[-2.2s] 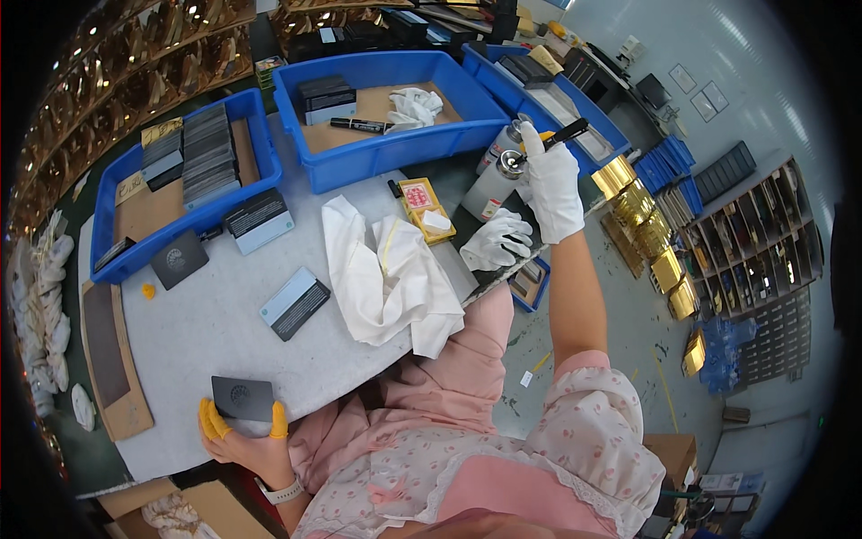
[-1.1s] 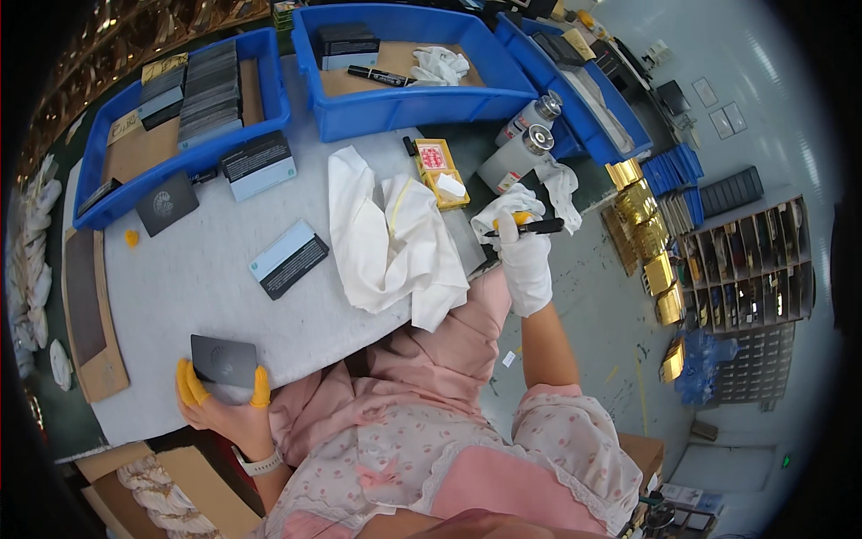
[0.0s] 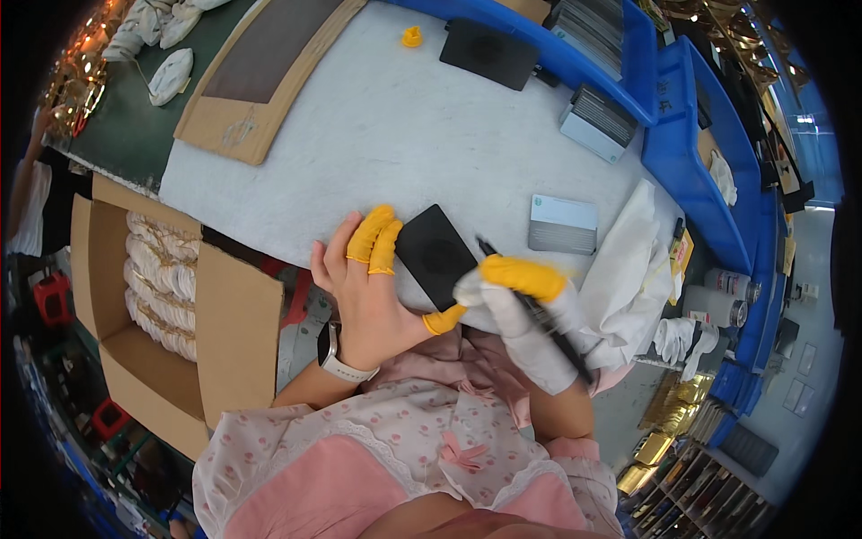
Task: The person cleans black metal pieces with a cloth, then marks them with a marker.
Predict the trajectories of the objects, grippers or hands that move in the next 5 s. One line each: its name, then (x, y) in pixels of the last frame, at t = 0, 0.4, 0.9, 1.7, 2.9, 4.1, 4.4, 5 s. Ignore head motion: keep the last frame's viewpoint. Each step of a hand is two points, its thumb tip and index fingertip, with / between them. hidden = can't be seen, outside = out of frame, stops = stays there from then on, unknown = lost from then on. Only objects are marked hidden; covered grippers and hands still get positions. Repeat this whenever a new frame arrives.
slim black marker pen: (536, 313) (501, 277) (563, 325) (559, 333) (543, 284) (542, 284) (551, 286) (552, 286)
right hand: (489, 292)/(492, 269) (485, 255)/(485, 221) (539, 305)/(545, 269) (519, 287)/(523, 243) (474, 266)/(477, 254) (475, 267)/(480, 254) (490, 263)/(491, 249) (521, 258)/(522, 217)

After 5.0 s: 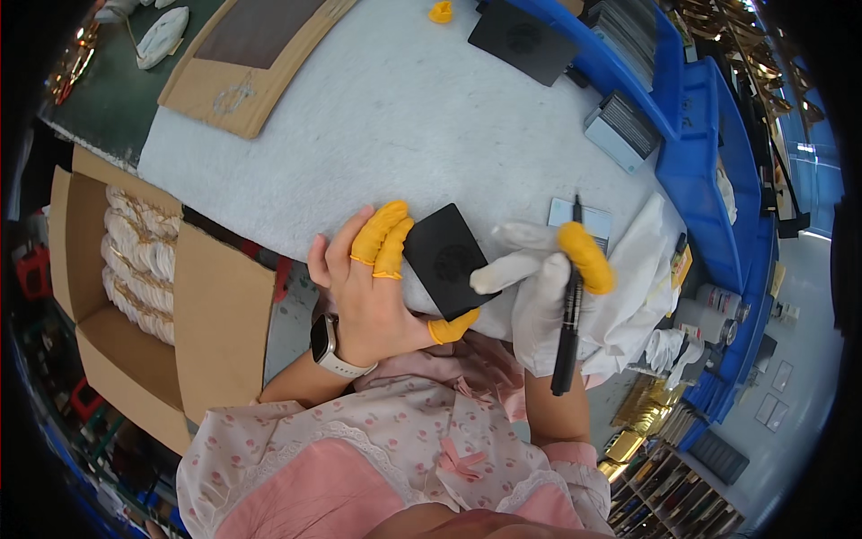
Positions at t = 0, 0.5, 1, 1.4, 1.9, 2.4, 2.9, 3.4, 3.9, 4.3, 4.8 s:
slim black marker pen: (571, 299) (550, 282) (529, 304) (556, 292) (534, 307) (542, 297) (492, 270) (554, 277) (515, 284) stops
right hand: (540, 266)/(546, 223) (526, 256)/(537, 215) (491, 304)/(496, 239) (501, 272)/(504, 246) (477, 286)/(475, 272) (500, 276)/(504, 231) (460, 252)/(468, 205) (522, 276)/(524, 222) (451, 272)/(459, 249) (456, 272)/(460, 251) unknown

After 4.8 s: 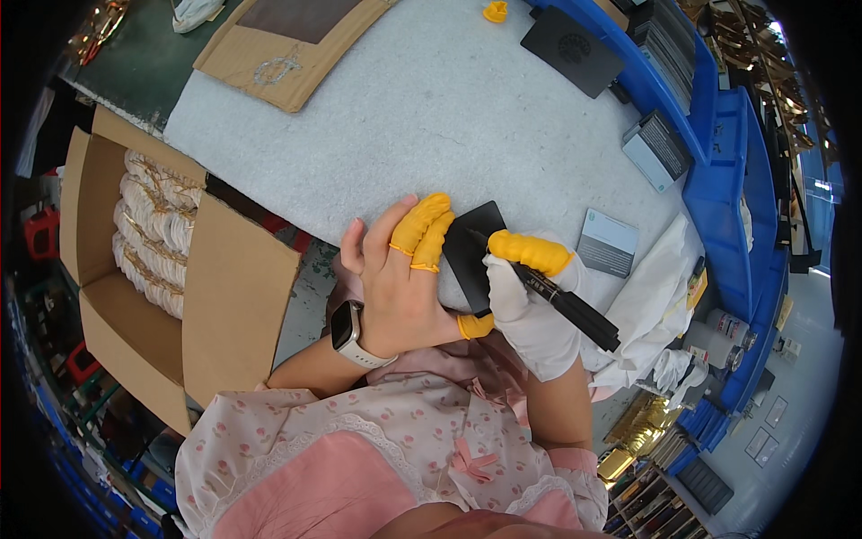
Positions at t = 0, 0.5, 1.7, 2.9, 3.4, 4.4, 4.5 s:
black metal card with round emblem: (478, 257) (478, 257) (482, 257) (482, 259) (478, 256) (495, 250) (495, 250)
slim black marker pen: (547, 290) (545, 289) (553, 319) (548, 319) (543, 316) (672, 438) (672, 364)

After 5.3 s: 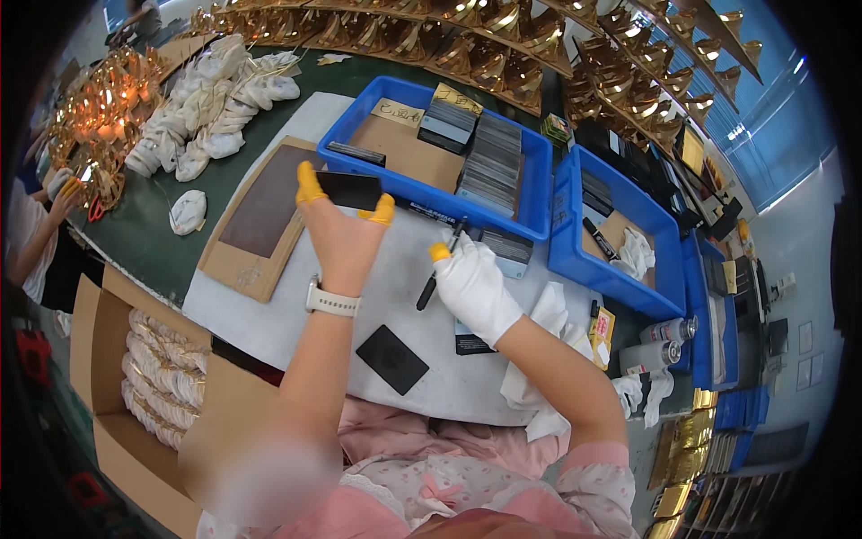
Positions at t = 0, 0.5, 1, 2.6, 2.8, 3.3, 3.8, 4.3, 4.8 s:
slim black marker pen: (440, 265) (430, 248) (540, 332) (482, 449) (485, 435) (518, 376) (428, 402) (481, 431) (451, 401)
black metal card with round emblem: (347, 190) (337, 191) (408, 218) (417, 216) stops
black marker with white lettering: (431, 214) (397, 227) (519, 274) hidden hidden hidden hidden hidden hidden
left hand: (388, 200)/(310, 168) (376, 201)/(300, 173) (431, 236)/(381, 184) unknown
right hand: (441, 264)/(444, 249) (426, 250)/(428, 239) (540, 320)/(540, 301) (404, 400)/(406, 389) (439, 401)/(461, 385) (488, 351)/(504, 342) (420, 410)/(423, 394) (443, 442)/(445, 418) (418, 420)/(425, 394)

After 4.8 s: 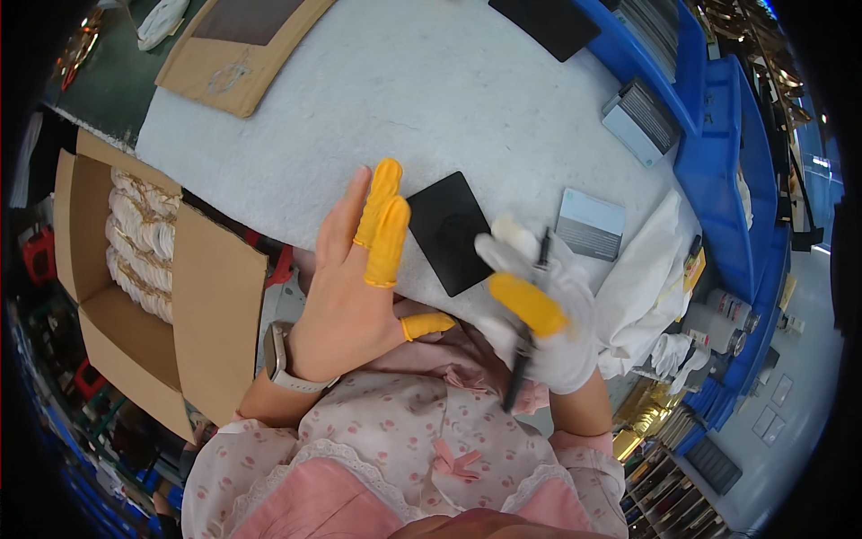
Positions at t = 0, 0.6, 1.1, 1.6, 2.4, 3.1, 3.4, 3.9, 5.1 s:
slim black marker pen: (528, 323) (510, 387) (563, 367) (546, 307) (533, 309) (532, 309) (538, 308) (536, 308) (532, 314)
left hand: (442, 310)/(416, 202) (399, 282)/(399, 208) (391, 275)/(403, 207) (392, 274)/(401, 202) (384, 272)/(410, 206) (386, 272)/(412, 207) unknown
right hand: (470, 338)/(492, 300) (462, 395)/(472, 362) (505, 397)/(497, 355) (479, 284)/(493, 267) (470, 288)/(477, 281) (472, 287)/(479, 279) (473, 290)/(485, 280) stops

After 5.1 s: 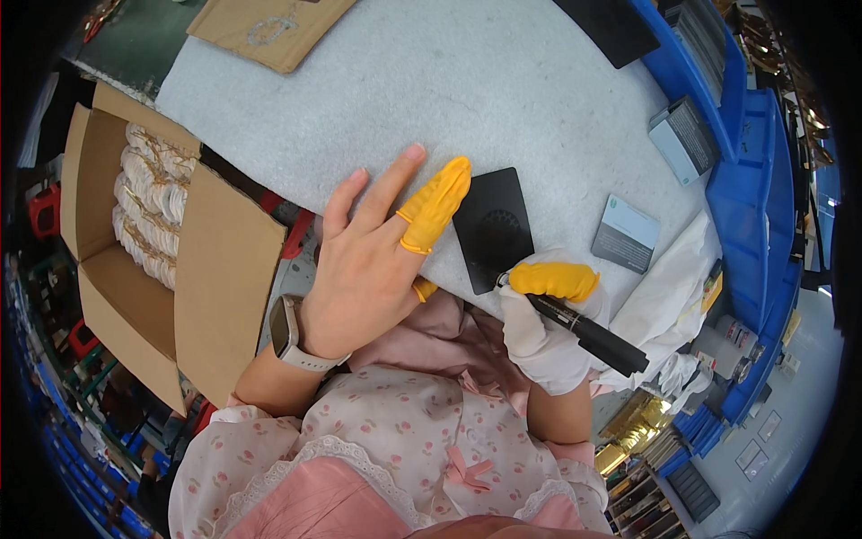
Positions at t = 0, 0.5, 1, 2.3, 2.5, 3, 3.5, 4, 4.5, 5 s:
black metal card with round emblem: (494, 229) (494, 231) (491, 229) (490, 236) (488, 237) (495, 238) (492, 235) (469, 185) (490, 183) (490, 183)
slim black marker pen: (567, 318) (541, 310) (626, 317) (545, 255) (549, 269) (574, 279) (642, 303) (551, 221) stops
left hand: (412, 256)/(454, 192) (410, 255)/(454, 191) (466, 304)/(447, 184) (466, 295)/(446, 173) (466, 295)/(448, 168) (465, 293)/(448, 166) (460, 291)/(438, 167) (452, 245)/(374, 148) (450, 224)/(374, 132) (432, 193)/(399, 128)
right hand: (506, 291)/(523, 284) (497, 307)/(501, 282) (615, 301)/(616, 263) (506, 246)/(521, 193) (514, 257)/(527, 205) (535, 253)/(547, 200) (616, 285)/(641, 231) (551, 239)/(559, 174) (717, 338)/(732, 324) (750, 215)/(749, 213)

